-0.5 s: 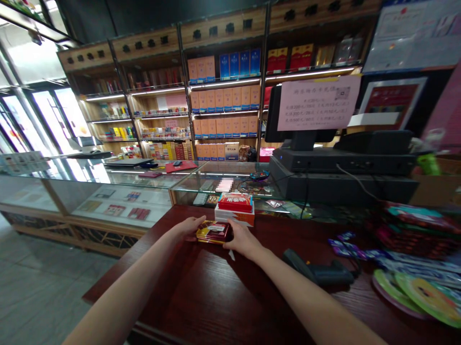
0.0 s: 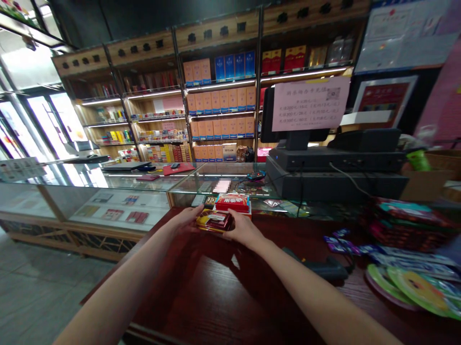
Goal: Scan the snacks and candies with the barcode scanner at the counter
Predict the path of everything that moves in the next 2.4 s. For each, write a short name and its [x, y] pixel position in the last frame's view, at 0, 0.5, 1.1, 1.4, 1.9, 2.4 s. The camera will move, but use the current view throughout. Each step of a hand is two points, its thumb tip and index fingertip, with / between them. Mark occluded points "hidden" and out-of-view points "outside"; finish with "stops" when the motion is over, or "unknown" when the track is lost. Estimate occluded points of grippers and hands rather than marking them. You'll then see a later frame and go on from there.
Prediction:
bundle of yellow and dark red snack packets: [215, 220] [228, 195] stops
left hand: [208, 203]/[208, 213] [220, 183]/[219, 190] [226, 182]/[223, 190] [225, 184]/[222, 191] [209, 189]/[210, 197] [216, 212]/[218, 212]
right hand: [223, 235]/[224, 212] [238, 208]/[237, 189] [244, 204]/[241, 188] [243, 204]/[242, 186] [258, 209]/[252, 206] [249, 220]/[243, 217]

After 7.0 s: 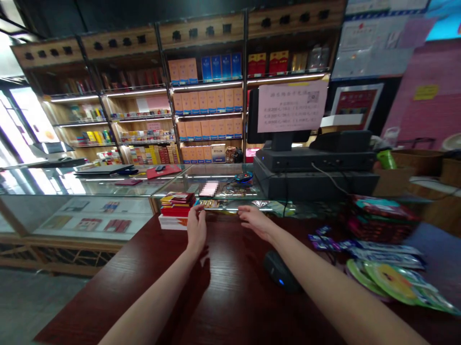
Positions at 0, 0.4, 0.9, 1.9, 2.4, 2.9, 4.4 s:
stack of dark red snack packets: [382, 222] [382, 222] [382, 222] [382, 222] [377, 223] [382, 222] [316, 217]
red and teal snack packet: [382, 205] [382, 205] [382, 205] [382, 205] [378, 208] [384, 207] [313, 202]
left hand: [202, 211]/[203, 207] [236, 211]/[237, 208] [291, 216]/[294, 215] [356, 202]/[344, 203] unknown
right hand: [240, 218]/[235, 209] [273, 218]/[269, 210] [320, 213]/[314, 205] [416, 199]/[406, 194] [412, 207]/[385, 213] [418, 206]/[379, 212] [331, 203]/[316, 208]

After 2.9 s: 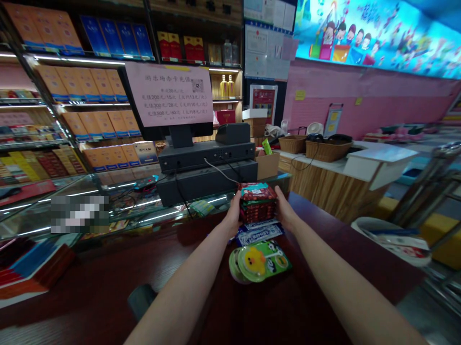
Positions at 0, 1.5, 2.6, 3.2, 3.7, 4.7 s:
stack of dark red snack packets: [258, 205] [204, 219] [193, 223] stops
red and teal snack packet: [258, 192] [203, 203] [185, 209] [127, 245] [128, 253] [116, 270]
left hand: [239, 191]/[248, 197] [188, 208]/[196, 214] [167, 219]/[167, 218] [97, 265]/[105, 259] [100, 273]/[106, 267] [86, 283]/[90, 273]
right hand: [275, 187]/[258, 196] [219, 200]/[210, 208] [204, 204]/[204, 207] [150, 241]/[153, 243] [152, 249]/[152, 253] [135, 253]/[140, 267]

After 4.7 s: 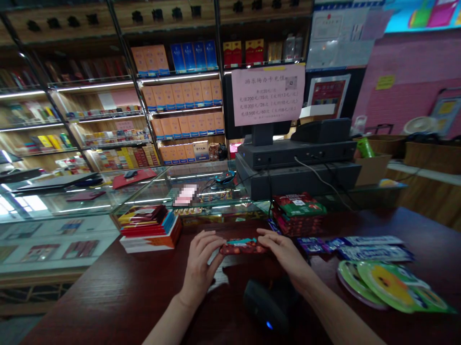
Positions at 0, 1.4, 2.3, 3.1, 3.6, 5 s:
red and teal snack packet: [243, 246] [238, 243] [210, 225] [205, 223] [206, 223] [214, 226]
black handheld barcode scanner: [269, 304] [269, 304] [272, 299] [241, 267] [239, 264] [249, 292]
left hand: [222, 250]/[224, 243] [226, 261]/[224, 224] [202, 242]/[193, 215] [199, 240]/[190, 214] [200, 240]/[190, 215] [206, 242]/[200, 216]
right hand: [257, 236]/[257, 249] [252, 240]/[257, 242] [294, 308]/[259, 284] [251, 279]/[239, 263] [250, 274]/[240, 260] [260, 282]/[245, 256]

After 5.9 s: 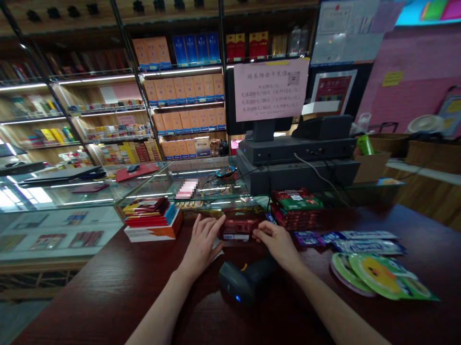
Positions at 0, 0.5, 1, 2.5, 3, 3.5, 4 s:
red and teal snack packet: [237, 229] [236, 231] [217, 230] [201, 229] stops
left hand: [222, 241]/[225, 217] [213, 235]/[217, 232] [196, 231]/[200, 235] [181, 242]/[186, 232] [179, 241]/[183, 229] [178, 242]/[182, 231] [186, 241]/[191, 228]
right hand: [254, 230]/[257, 236] [254, 228]/[252, 232] [236, 228]/[231, 227] [211, 239]/[211, 229] [209, 238]/[210, 228] [212, 240]/[213, 229] [234, 230]/[232, 221]

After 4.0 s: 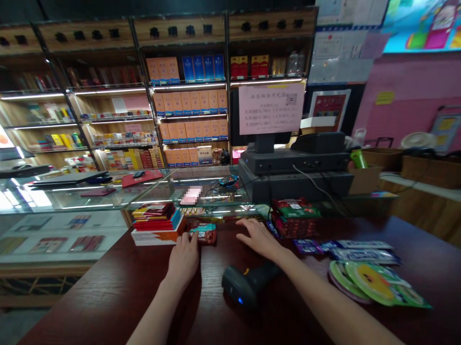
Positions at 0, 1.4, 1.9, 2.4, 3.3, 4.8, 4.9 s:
green and red snack packet: [296, 208] [299, 208] [297, 209] [302, 211] [277, 217] [241, 236] [241, 235]
left hand: [192, 244]/[196, 233] [276, 214]/[280, 205] [276, 211]/[283, 206] [280, 213]/[290, 210] [243, 228]/[261, 215] [223, 237]/[222, 231] [223, 237]/[222, 230]
right hand: [238, 235]/[236, 226] [316, 208]/[312, 205] [316, 209]/[307, 206] [322, 213]/[311, 208] [309, 235]/[288, 214] [259, 240]/[257, 235] [259, 239]/[257, 235]

